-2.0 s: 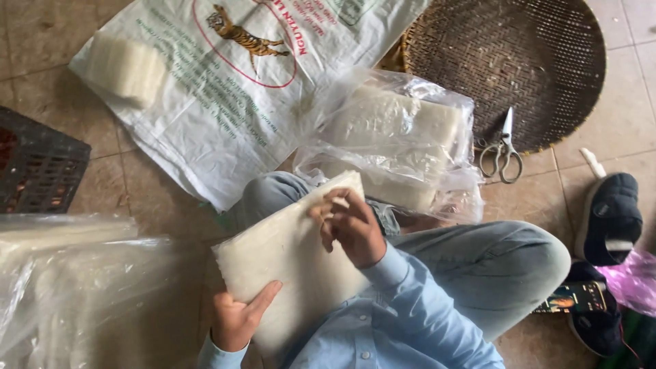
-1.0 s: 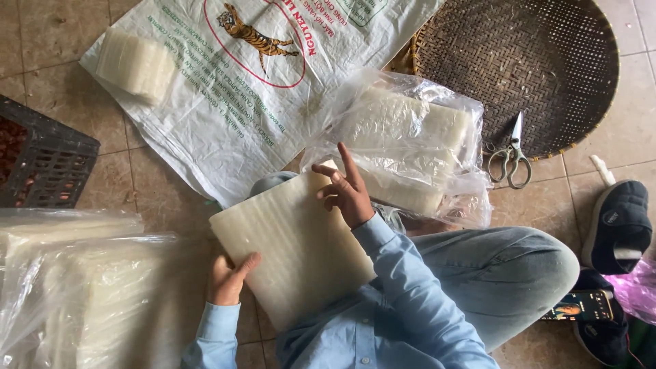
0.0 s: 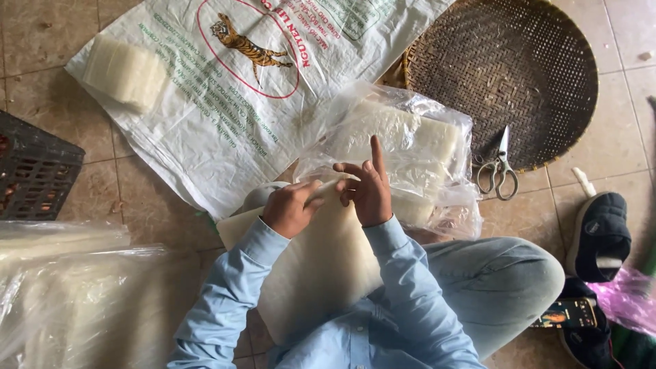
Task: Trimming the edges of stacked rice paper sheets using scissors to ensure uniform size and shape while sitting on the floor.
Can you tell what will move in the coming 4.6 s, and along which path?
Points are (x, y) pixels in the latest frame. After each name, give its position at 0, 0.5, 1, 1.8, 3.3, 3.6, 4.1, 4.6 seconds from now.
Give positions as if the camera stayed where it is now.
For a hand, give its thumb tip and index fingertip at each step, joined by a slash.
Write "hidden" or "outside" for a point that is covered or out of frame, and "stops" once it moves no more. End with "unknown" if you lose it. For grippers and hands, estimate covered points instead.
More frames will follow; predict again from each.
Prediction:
thick stack of square rice paper sheets: (310, 261) (306, 259) (308, 263) (309, 259) (368, 230) (427, 141) (408, 134) (399, 136)
left hand: (321, 202)/(322, 187) (318, 205)/(317, 188) (326, 209)/(327, 193) (325, 215)/(336, 192) (270, 216)/(302, 157) (393, 92)/(418, 39) (414, 86)/(435, 66) (405, 96)/(413, 67)
right hand: (368, 163)/(376, 139) (369, 152)/(363, 141) (395, 149)/(379, 143) (393, 158)/(381, 136) (388, 261)/(383, 257) (383, 278)/(380, 274) (401, 261)/(400, 255) (559, 191)/(564, 185)

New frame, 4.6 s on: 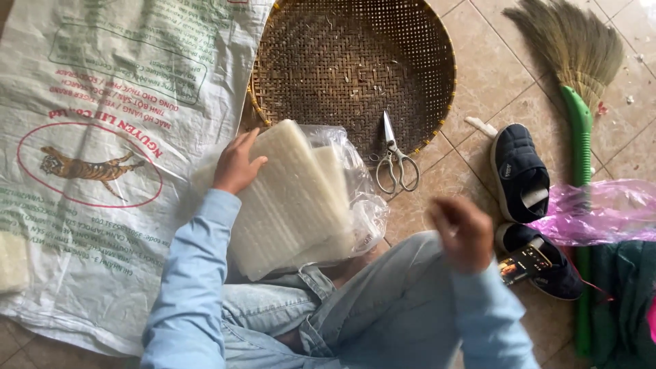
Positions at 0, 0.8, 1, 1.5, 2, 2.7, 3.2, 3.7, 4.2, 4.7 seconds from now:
thick stack of square rice paper sheets: (279, 200) (268, 192) (267, 197) (269, 193) (273, 194) (273, 193) (270, 199) (269, 203) (266, 204) (259, 210)
left hand: (264, 160)/(258, 129) (234, 211)/(208, 211) (234, 210)/(212, 214) (243, 215)/(217, 206) (250, 221)/(213, 210) (247, 221)/(213, 208) (226, 213)/(204, 205) (233, 214)/(217, 208) (244, 221)/(215, 215) (237, 257)/(215, 232)
right hand: (430, 209)/(431, 203) (322, 205)/(325, 182) (312, 209)/(320, 178) (326, 214)/(330, 181) (331, 219)/(337, 184) (331, 220)/(339, 186) (328, 218)/(334, 183) (327, 216)/(332, 182) (326, 218)/(333, 183) (316, 207)/(328, 173)

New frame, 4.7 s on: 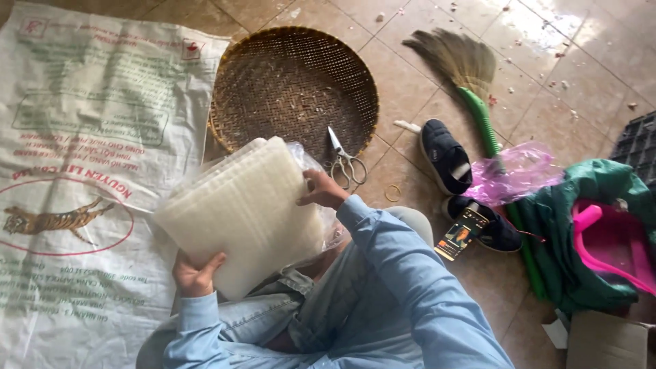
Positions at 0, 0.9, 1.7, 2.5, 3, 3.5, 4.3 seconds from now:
thick stack of square rice paper sheets: (244, 213) (224, 185) stops
metal scissors: (342, 159) (342, 159) (342, 159) (350, 153) (352, 255) (308, 282) (295, 277)
thin batch of rice paper sheets: hidden (224, 206) (247, 220) (251, 217) (252, 213) (254, 205) (252, 210)
left hand: (230, 260)/(205, 238) (214, 257)/(199, 250) (241, 237)/(196, 242) (238, 239)/(202, 240) (222, 246)/(212, 235) (226, 233)/(198, 233) (228, 240)/(210, 238)
right hand: (295, 203)/(300, 174) (300, 198)/(306, 192) (352, 145)/(355, 140) (350, 165)/(352, 155) (358, 274)/(356, 274) (309, 281)/(308, 313) (293, 281)/(300, 302)

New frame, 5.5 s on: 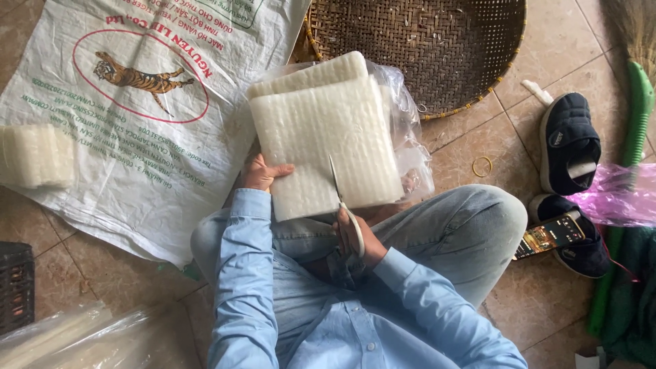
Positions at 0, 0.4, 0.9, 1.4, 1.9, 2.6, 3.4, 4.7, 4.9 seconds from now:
metal scissors: (342, 205) (341, 206) (336, 189) (331, 170) (330, 167) (328, 140) (324, 117) (363, 163) (379, 159)
thin batch of rice paper sheets: (326, 149) (321, 146) (322, 150) (319, 149) (320, 151) (315, 153) (295, 156) (315, 161) (303, 156)
left hand: (301, 167)/(281, 155) (297, 165)/(280, 154) (296, 169)/(280, 152) (295, 166)/(278, 150) (296, 165)/(278, 151) (300, 168)/(281, 157) (299, 165)/(284, 155) (294, 175)/(266, 177) (277, 170)/(254, 165)
right hand: (344, 208)/(337, 232) (336, 209)/(336, 234) (332, 193)/(335, 229) (330, 164)/(323, 193) (330, 171)/(328, 198) (325, 139)/(322, 174) (320, 112)/(322, 149) (329, 174)/(339, 177) (344, 190)/(355, 187)

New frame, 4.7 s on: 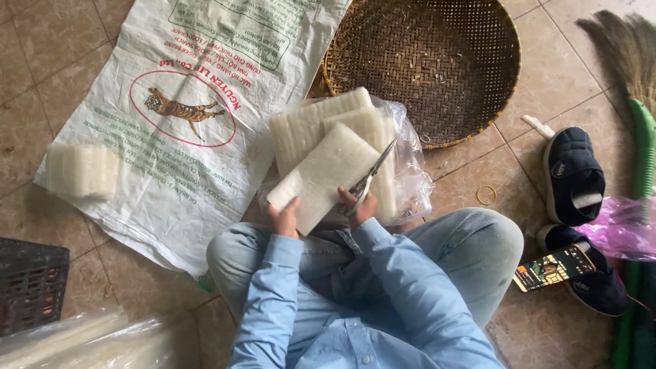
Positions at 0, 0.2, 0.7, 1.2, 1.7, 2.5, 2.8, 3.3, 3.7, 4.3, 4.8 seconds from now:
metal scissors: (367, 179) (382, 175) (349, 226) (343, 215) (338, 215) (333, 205) (334, 198) (332, 199) (327, 185) (391, 162) (366, 163)
thin batch of rice paper sheets: (324, 177) (312, 172) (307, 160) (315, 169) (316, 168) (318, 172) (320, 180) (297, 189) (296, 194) (330, 178) (337, 174)
left hand: (304, 189)/(279, 192) (287, 183)/(268, 179) (278, 174)/(266, 168) (291, 180)/(280, 171) (290, 181)/(280, 171) (293, 183)/(282, 174) (297, 189)/(287, 180) (297, 187)/(286, 178) (296, 193)/(286, 185) (332, 181)/(320, 172) (338, 173)/(305, 158)
right hand: (335, 188)/(345, 192) (349, 203)/(360, 202) (340, 237)/(345, 243) (333, 229)/(340, 238) (334, 227)/(343, 246) (326, 214)/(336, 235) (333, 200)/(334, 225) (325, 204)/(334, 227) (322, 184)/(331, 222) (365, 174)/(379, 174) (367, 183)/(374, 181)

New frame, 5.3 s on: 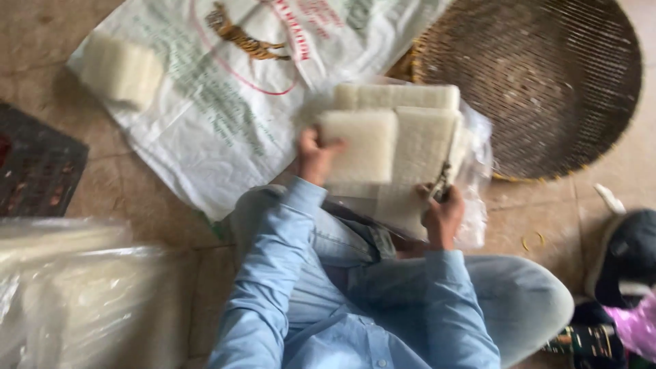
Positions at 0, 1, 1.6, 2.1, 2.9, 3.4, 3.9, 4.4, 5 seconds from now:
metal scissors: (442, 182) (443, 178) (439, 175) (441, 176) (450, 181) (398, 160) (479, 167) (473, 152) (440, 212)
thin batch of rice paper sheets: (357, 147) (225, 142) stops
rectangular batch of rice paper half-sheets: (418, 169) (418, 169) (414, 168) (415, 171) (416, 169) (373, 147) (400, 154) (396, 155) (373, 143)
left hand: (350, 134)/(327, 125) (387, 180)/(372, 161) (401, 178)/(379, 162) (405, 171)/(383, 158) (393, 168)/(387, 159) (353, 158)/(324, 105) (359, 165)/(353, 149) (360, 165)/(353, 151) (347, 154)/(337, 141)
right hand: (417, 189)/(429, 190) (432, 186)/(444, 192) (424, 188)/(437, 190) (420, 190)/(438, 194) (420, 188)/(439, 198) (414, 162)/(422, 161) (466, 157)/(474, 164) (446, 165)/(470, 169) (438, 223)/(427, 230)

